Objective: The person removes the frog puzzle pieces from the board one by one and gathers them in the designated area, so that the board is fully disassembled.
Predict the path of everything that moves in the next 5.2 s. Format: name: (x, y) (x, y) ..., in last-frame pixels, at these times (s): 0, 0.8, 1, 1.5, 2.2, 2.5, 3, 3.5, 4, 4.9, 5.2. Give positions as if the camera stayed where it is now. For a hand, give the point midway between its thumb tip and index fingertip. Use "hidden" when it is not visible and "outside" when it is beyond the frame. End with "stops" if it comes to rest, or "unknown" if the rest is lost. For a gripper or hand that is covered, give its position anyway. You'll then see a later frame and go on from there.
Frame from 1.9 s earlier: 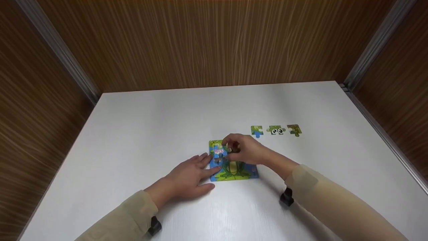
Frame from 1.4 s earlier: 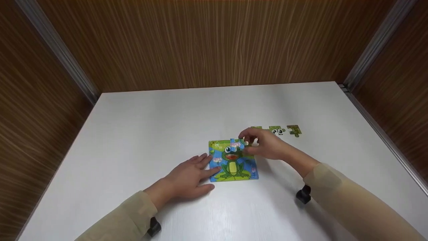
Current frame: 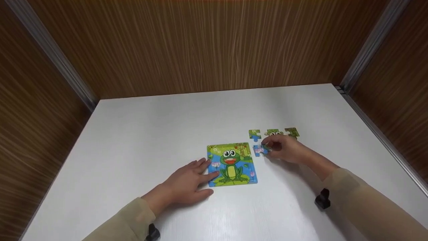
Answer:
right hand: (268, 149) (266, 149) (266, 149) (266, 148) (262, 143) (248, 147) (236, 157) (235, 159) stops

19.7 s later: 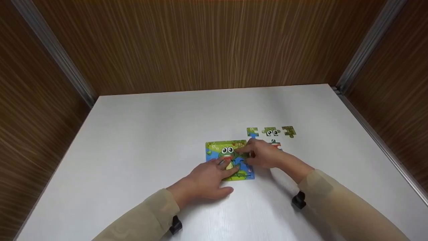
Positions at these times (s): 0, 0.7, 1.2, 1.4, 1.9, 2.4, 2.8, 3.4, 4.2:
blue and green puzzle piece with lily pad: (240, 159) (240, 159) (239, 158) (238, 158) (240, 159) (256, 146) (277, 141) (292, 144) (294, 146)
right hand: (242, 155) (241, 154) (243, 152) (241, 154) (243, 156) (264, 144) (284, 138) (300, 142) (302, 145)

